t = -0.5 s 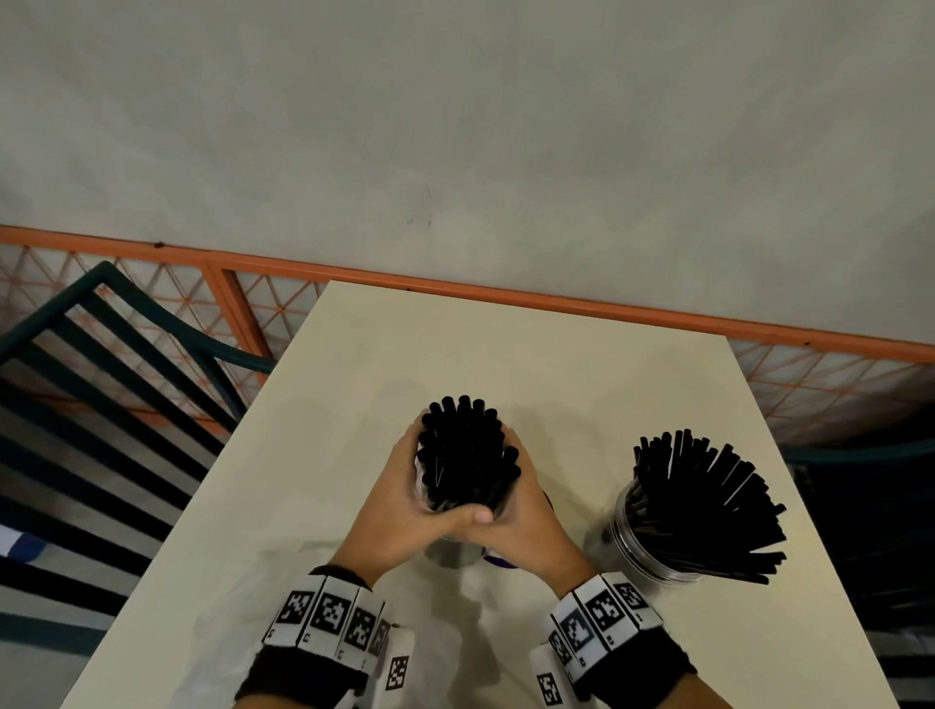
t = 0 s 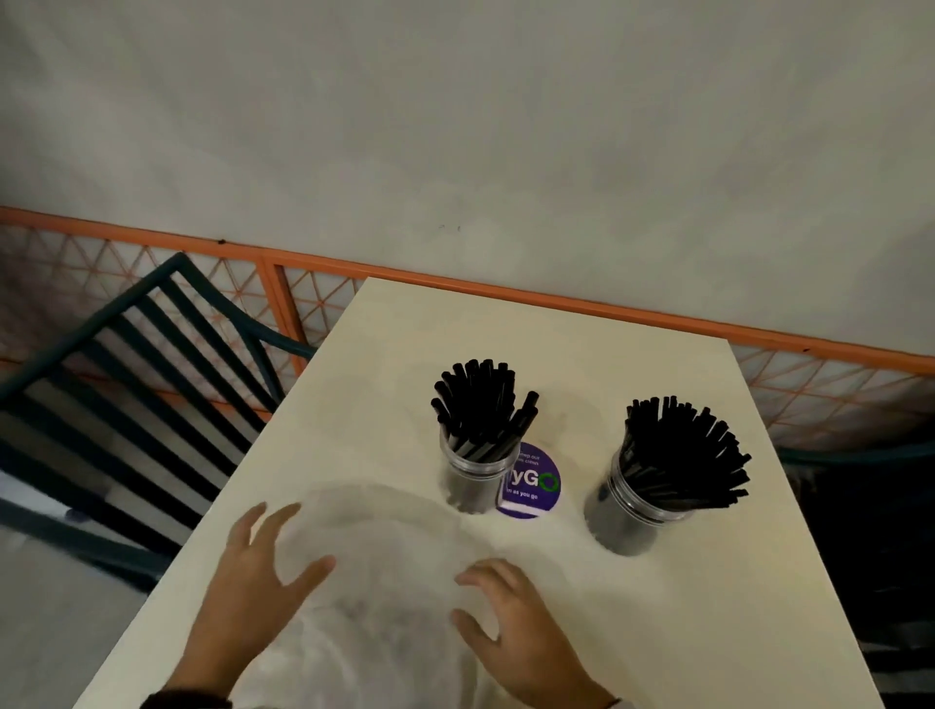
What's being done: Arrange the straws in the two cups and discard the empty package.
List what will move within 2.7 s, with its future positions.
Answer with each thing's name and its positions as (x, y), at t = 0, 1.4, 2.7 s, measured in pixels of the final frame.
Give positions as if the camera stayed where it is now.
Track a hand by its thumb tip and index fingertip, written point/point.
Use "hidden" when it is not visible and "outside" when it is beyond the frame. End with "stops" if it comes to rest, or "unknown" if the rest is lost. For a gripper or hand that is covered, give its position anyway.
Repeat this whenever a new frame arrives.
clear plastic straw package: (383, 599) (384, 697) outside
left hand: (339, 565)/(304, 503) outside/(301, 654) outside
right hand: (445, 613)/(446, 579) outside outside

